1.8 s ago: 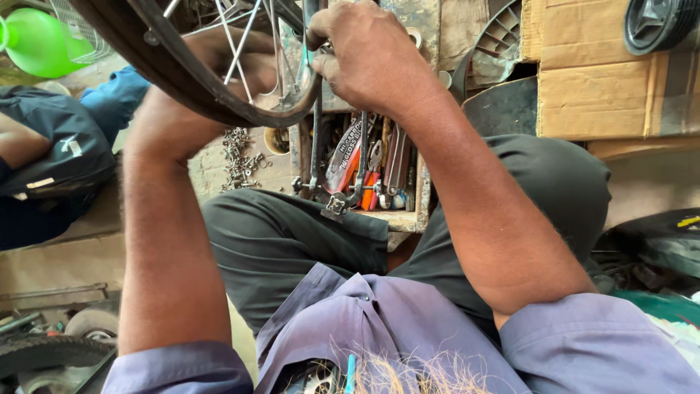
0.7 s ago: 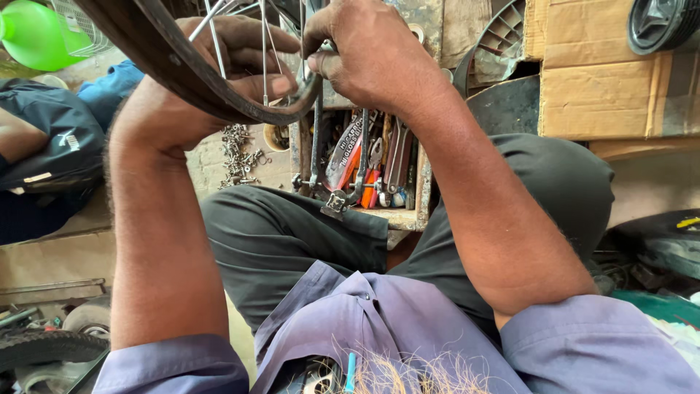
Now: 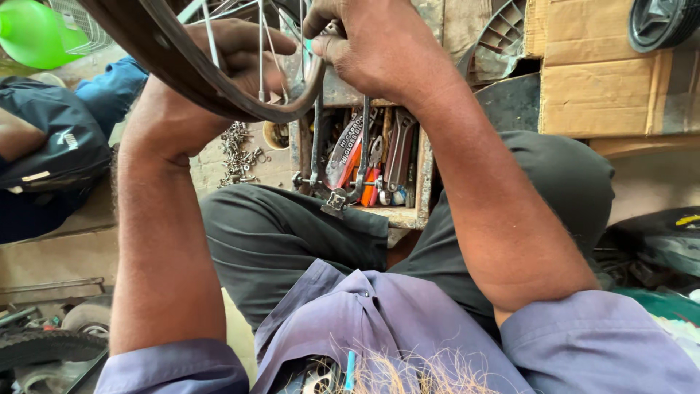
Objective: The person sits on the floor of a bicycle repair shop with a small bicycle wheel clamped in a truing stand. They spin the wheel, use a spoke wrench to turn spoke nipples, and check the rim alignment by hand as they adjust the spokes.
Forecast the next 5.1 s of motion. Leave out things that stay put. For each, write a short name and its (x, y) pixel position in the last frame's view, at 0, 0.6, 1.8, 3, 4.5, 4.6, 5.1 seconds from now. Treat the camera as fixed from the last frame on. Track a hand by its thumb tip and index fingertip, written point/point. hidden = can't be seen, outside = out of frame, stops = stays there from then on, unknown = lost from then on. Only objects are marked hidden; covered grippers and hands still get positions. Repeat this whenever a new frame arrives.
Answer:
small spoked bicycle wheel: (219, 42) (214, 32) (271, 20) (274, 35) (282, 36) stops
round metal spoke wrench: (331, 30) (324, 33) hidden (332, 58) (343, 46) (336, 54) (350, 26)
left hand: (276, 74)/(276, 52) (289, 84)/(284, 74) (311, 90)/(313, 82) (315, 90)/(317, 80) (306, 89)/(313, 83) (310, 92)/(315, 82) (318, 84)/(319, 78)
right hand: (315, 45)/(314, 25) (314, 48)/(312, 26) (302, 61)/(315, 48) (305, 68)/(310, 56) (308, 68)/(315, 56) (306, 72)/(311, 61) (320, 49)/(313, 39)

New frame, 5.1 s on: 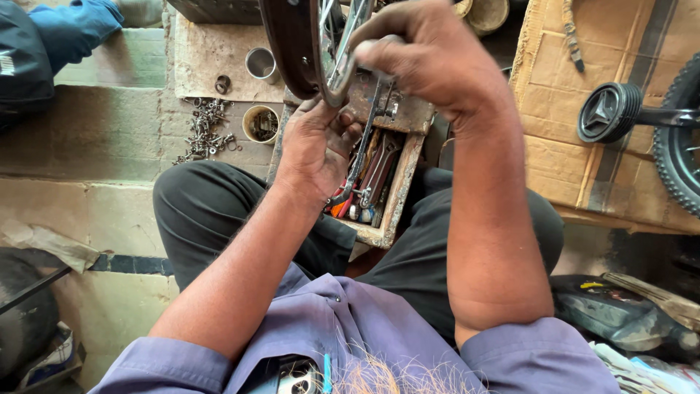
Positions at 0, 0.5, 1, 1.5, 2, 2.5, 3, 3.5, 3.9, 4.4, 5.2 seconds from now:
small spoked bicycle wheel: (315, 42) outside outside outside outside (344, 3) (314, 25) (300, 22) (294, 24) (297, 26) (279, 34)
round metal spoke wrench: (389, 50) (364, 62) hidden hidden hidden hidden (368, 63) (369, 55) (370, 49) (371, 46) hidden
left hand: (334, 91)/(334, 86) (333, 87)/(340, 84) (343, 84)/(346, 80) (341, 83)/(348, 82) (343, 85)/(346, 80) (335, 89)/(341, 88) (332, 100)/(333, 92) (328, 71)/(322, 45) (318, 59)/(320, 42) (348, 87)/(348, 60) (346, 77)/(343, 54)
right hand: (358, 61)/(351, 50) (338, 70)/(342, 56) (338, 73)/(335, 57) (341, 71)/(335, 62) (336, 71)/(333, 61) (353, 52)/(355, 50) (333, 73)/(339, 62) (364, 21)/(368, 26) (364, 23)/(363, 27) (364, 25)/(360, 22) (346, 50)/(363, 37)

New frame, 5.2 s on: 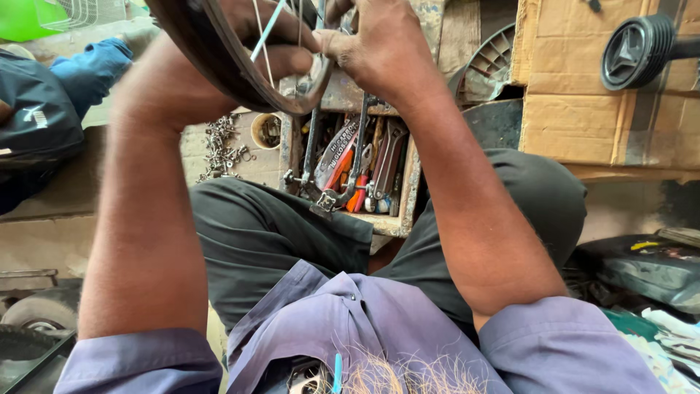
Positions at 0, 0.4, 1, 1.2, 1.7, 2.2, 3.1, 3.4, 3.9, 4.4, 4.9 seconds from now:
small spoked bicycle wheel: (246, 42) (245, 42) (240, 41) (243, 42) (244, 45) (250, 35) (258, 41) (254, 42) (258, 42) (282, 21) outside
left hand: (315, 73)/(309, 49) (309, 83)/(311, 53) (302, 89)/(303, 57) (291, 59)/(287, 43) (309, 76)/(306, 45) (317, 64)/(301, 44) (314, 78)/(306, 47) (300, 80)/(299, 52) (310, 76)/(308, 45) (314, 95)/(318, 90) (326, 76)/(327, 72)
right hand: (321, 42)/(336, 24) (322, 53)/(334, 36) (317, 53)/(329, 40) (317, 31)/(333, 20) (318, 30)/(334, 18) (320, 29)/(331, 22) (320, 26)/(332, 18) (320, 21)/(336, 13) (312, 9)/outside (318, 53)/(330, 49) (329, 56)/(332, 50)

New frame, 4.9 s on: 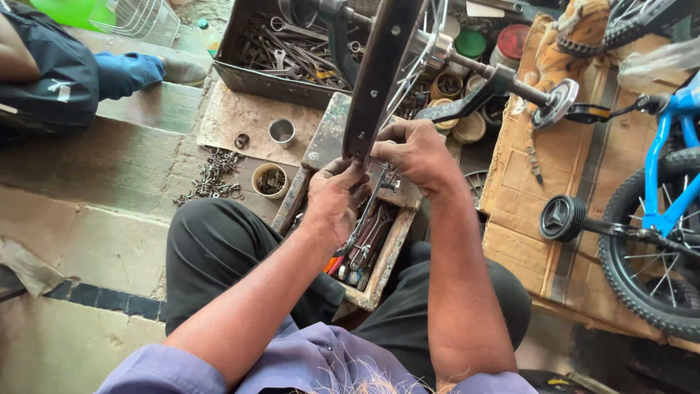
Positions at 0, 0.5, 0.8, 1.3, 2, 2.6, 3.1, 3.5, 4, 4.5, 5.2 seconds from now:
small spoked bicycle wheel: (392, 63) (398, 67) (400, 69) (393, 78) (390, 85) (396, 70) (396, 69) (385, 62) (390, 63) (394, 62) (383, 82)

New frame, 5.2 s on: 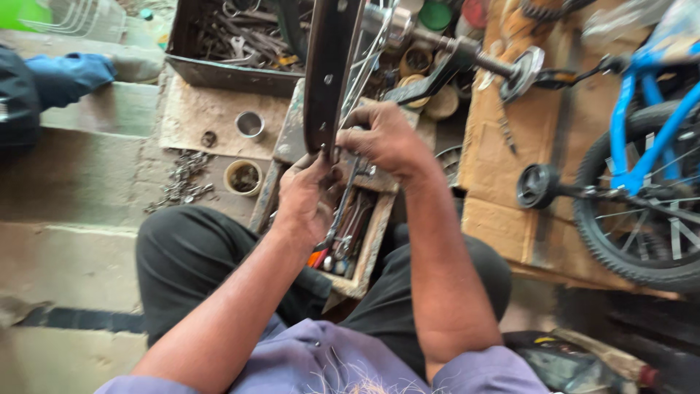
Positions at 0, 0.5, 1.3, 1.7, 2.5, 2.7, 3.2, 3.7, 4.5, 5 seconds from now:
small spoked bicycle wheel: (341, 63) (320, 86) (305, 91) (297, 90) (299, 96) (310, 85) (320, 77) (302, 89) (294, 96) (296, 97)
round metal spoke wrench: hidden hidden hidden (357, 129) (358, 127) (357, 125) (359, 134) (350, 133) (323, 131) (321, 134)
left hand: (327, 151)/(330, 150) (325, 159)/(324, 153) (330, 144)/(323, 129) (333, 146)/(324, 125) (331, 149)/(325, 127) (333, 146)/(322, 125) (333, 145)/(328, 125) (329, 144)/(324, 126) (314, 106)/(318, 104) (314, 116)/(317, 113)
right hand: (336, 139)/(340, 137) (335, 129)/(342, 132) (350, 110)/(352, 109) (349, 108)/(351, 106) (354, 125)/(351, 112) (357, 129)/(355, 101) (367, 139)/(362, 119) (359, 138)/(354, 124) (332, 133)/(330, 117) (334, 147)/(333, 127)

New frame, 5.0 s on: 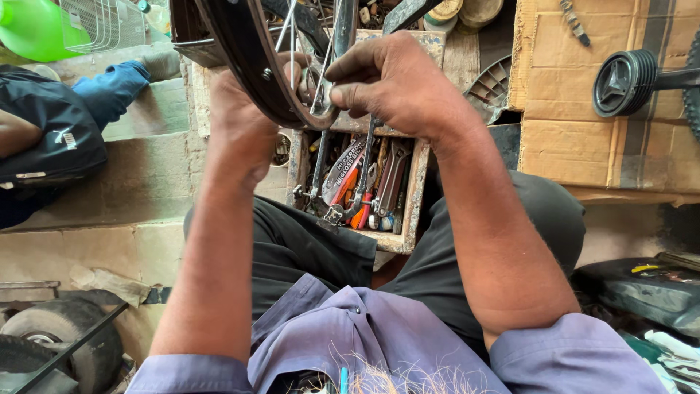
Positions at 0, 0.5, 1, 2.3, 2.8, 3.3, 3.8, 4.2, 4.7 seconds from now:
small spoked bicycle wheel: (273, 50) (272, 48) (272, 44) (268, 55) (290, 67) (303, 71) (296, 70) (281, 71) (272, 69)
round metal spoke wrench: (317, 85) (327, 88) (381, 20) (360, 52) (361, 59) (365, 71) (371, 67) (361, 70) (315, 87)
left hand: (300, 67)/(305, 62) (297, 59)/(321, 57) (313, 96)/(307, 79) (337, 101)/(326, 77) (338, 105)/(332, 77) (341, 106)/(332, 81) (344, 87)/(328, 67) (338, 99)/(323, 87) (288, 65)/(290, 53)
right hand: (335, 97)/(329, 74) (326, 81)/(321, 72) (387, 30)/(373, 4) (363, 52)/(357, 24) (366, 63)/(358, 34) (369, 68)/(358, 43) (371, 62)/(363, 38) (365, 65)/(361, 41) (331, 84)/(316, 58)

